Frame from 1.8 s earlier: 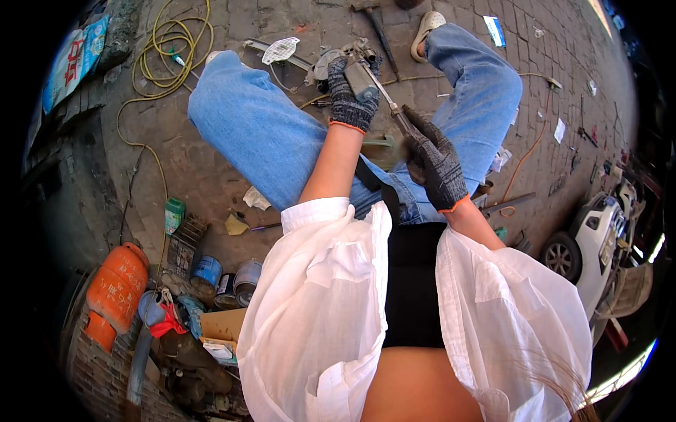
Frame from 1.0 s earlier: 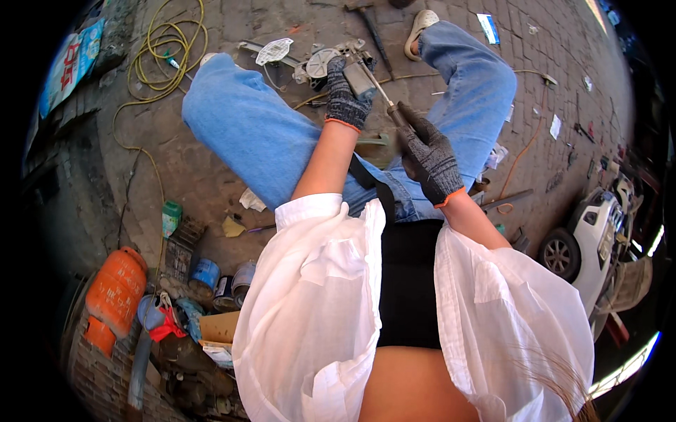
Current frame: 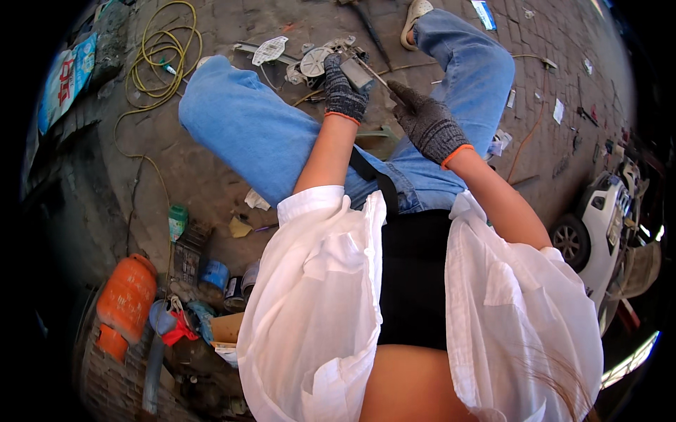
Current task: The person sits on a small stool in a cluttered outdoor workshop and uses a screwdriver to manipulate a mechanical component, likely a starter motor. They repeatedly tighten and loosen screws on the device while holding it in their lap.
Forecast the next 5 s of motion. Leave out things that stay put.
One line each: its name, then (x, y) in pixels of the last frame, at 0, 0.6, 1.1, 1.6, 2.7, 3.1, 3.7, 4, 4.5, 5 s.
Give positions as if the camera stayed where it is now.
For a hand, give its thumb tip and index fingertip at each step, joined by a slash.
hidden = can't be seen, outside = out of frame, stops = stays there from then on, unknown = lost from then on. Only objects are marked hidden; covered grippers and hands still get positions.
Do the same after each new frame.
brown-handled screwdriver: (391, 90) (388, 88) (392, 88) (396, 88) (398, 89) (394, 81) (399, 83) (400, 80) (395, 79) (398, 73)
right hand: (397, 110)/(395, 84) (401, 106)/(393, 88) (413, 98)/(394, 87) (410, 106)/(395, 95) (425, 90)/(414, 89) (429, 83)/(414, 86) (438, 85)/(423, 87) (423, 87)/(422, 77) (425, 83)/(415, 87) (443, 63)/(428, 61)

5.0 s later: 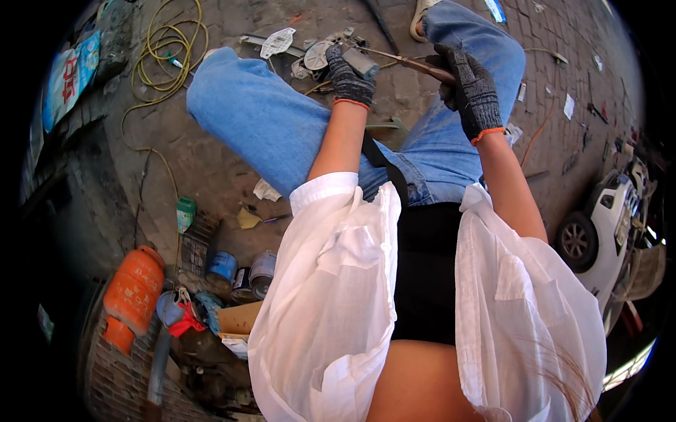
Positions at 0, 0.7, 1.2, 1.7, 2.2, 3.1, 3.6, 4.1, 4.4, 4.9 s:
brown-handled screwdriver: (408, 62) (407, 62) (403, 79) (409, 80) (402, 101) (406, 93) stops
left hand: (329, 47)/(344, 46) (329, 48)/(344, 46) (327, 47)/(343, 41) (333, 47)/(346, 42) (335, 41)/(345, 34) stops
right hand: (453, 53)/(438, 51) (432, 66)/(441, 43) (424, 96)/(423, 84) (424, 98)/(428, 81) (414, 105)/(400, 110) (417, 105)/(413, 115) (422, 100)/(412, 113) (419, 101)/(407, 109) (419, 102)/(407, 109) (427, 98)/(406, 103)

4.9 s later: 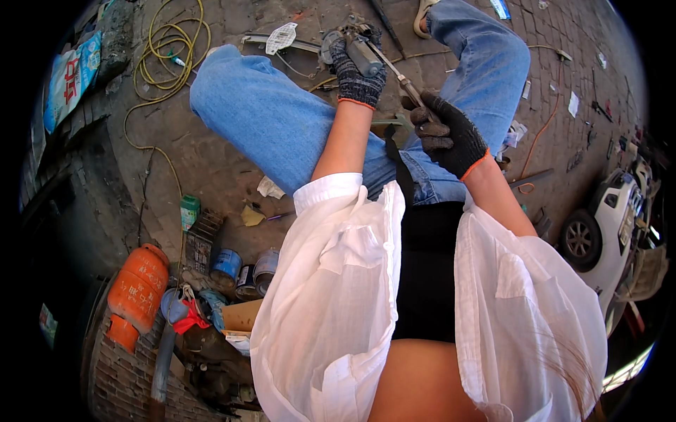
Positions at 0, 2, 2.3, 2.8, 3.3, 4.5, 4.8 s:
brown-handled screwdriver: (408, 87) (414, 76) (413, 76) (411, 81) (412, 81) (414, 74) (408, 79)
right hand: (431, 95)/(411, 100) (425, 98)/(418, 77) (432, 97)/(424, 84) (438, 95)/(417, 85) (441, 94)/(418, 92) (434, 89)/(432, 82) (439, 89)/(421, 95)

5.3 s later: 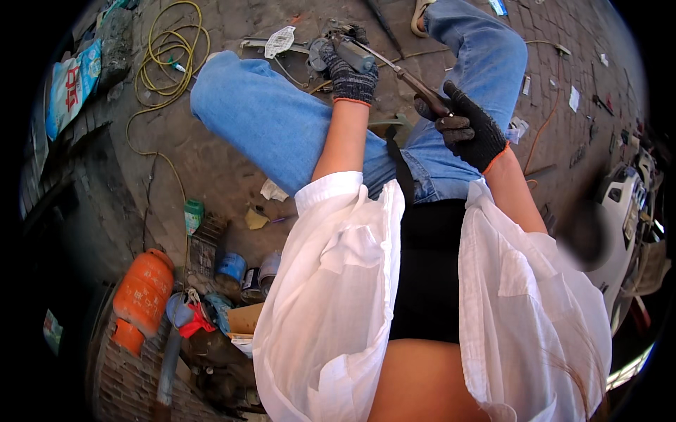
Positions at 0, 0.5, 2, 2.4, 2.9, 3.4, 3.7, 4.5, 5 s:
metal motor assembly with rail (window regulator): (334, 46) (333, 46) (344, 43) (343, 35) (355, 38) (339, 38) stops
brown-handled screwdriver: (406, 76) (409, 74) (411, 50) (393, 51) (408, 68) (422, 86) (412, 86) (409, 90) (408, 94)
left hand: (322, 44)/(339, 32) (322, 44)/(339, 34) (353, 39)/(365, 39) (348, 40)/(356, 32) (332, 41)/(352, 24) (360, 36)/(341, 28) (358, 39)/(347, 35) (358, 40)/(345, 37) (367, 45)/(342, 34)
right hand: (452, 86)/(428, 93) (447, 87)/(439, 80) (397, 71)/(401, 81) (380, 66)/(385, 76) (393, 67)/(374, 77) (428, 99)/(428, 98) (427, 103)/(425, 90) (425, 102)/(422, 95) (424, 106)/(410, 102)

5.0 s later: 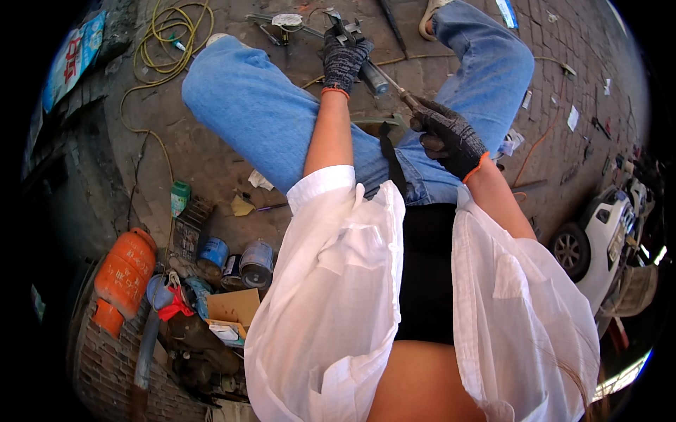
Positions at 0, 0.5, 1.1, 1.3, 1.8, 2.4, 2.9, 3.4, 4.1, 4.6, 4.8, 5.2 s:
metal motor assembly with rail (window regulator): (343, 33) (347, 38) (335, 44) (336, 42) (339, 43) (348, 45) (348, 46) (347, 43) (350, 43) (350, 43) (348, 44) (354, 43)
brown-handled screwdriver: (408, 98) (413, 102) (411, 90) (413, 88) (409, 87) (409, 90) (422, 99) (417, 94) (424, 96) stops
left hand: (371, 43)/(346, 29) (369, 47)/(347, 37) (358, 43)/(338, 40) (350, 42)/(330, 41) (367, 48)/(334, 44) (378, 59)/(343, 44) (373, 53)/(351, 44) (371, 50)/(355, 44) (370, 43)/(361, 40) (374, 45)/(363, 40) (371, 44)/(359, 39) (377, 47)/(360, 41)
right hand: (423, 112)/(409, 106) (420, 119)/(417, 101) (424, 101)/(417, 80) (446, 91)/(427, 91) (426, 106)/(411, 84) (435, 105)/(415, 89) (442, 104)/(426, 102) (423, 107)/(422, 84) (436, 111)/(435, 93) (430, 110)/(429, 94) (439, 103)/(427, 99) (436, 115)/(431, 88)

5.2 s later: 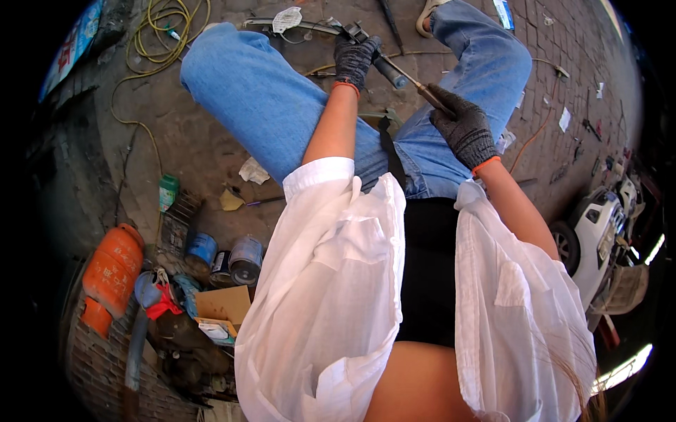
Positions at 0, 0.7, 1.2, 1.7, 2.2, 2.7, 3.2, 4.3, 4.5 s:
metal motor assembly with rail (window regulator): (354, 35) (343, 37) (344, 37) (346, 36) (348, 35) (347, 36) (343, 38) stops
brown-handled screwdriver: (425, 92) (420, 83) (423, 84) (426, 82) (429, 85) (431, 80) (424, 77) (406, 30) (404, 27)
left hand: (377, 40)/(360, 33) (366, 37)/(349, 34) (368, 38)/(347, 35) (364, 39)/(347, 37) (365, 38)/(351, 36) (366, 38)/(349, 34) (362, 40)/(345, 37) (359, 34)/(353, 41) (359, 33)/(351, 39)
right hand: (437, 108)/(433, 81) (442, 98)/(434, 86) (441, 99)/(436, 80) (445, 90)/(437, 83) (449, 94)/(441, 91) (463, 87)/(454, 87) (454, 75)/(458, 68) (423, 14)/(432, 6) (425, 17)/outside

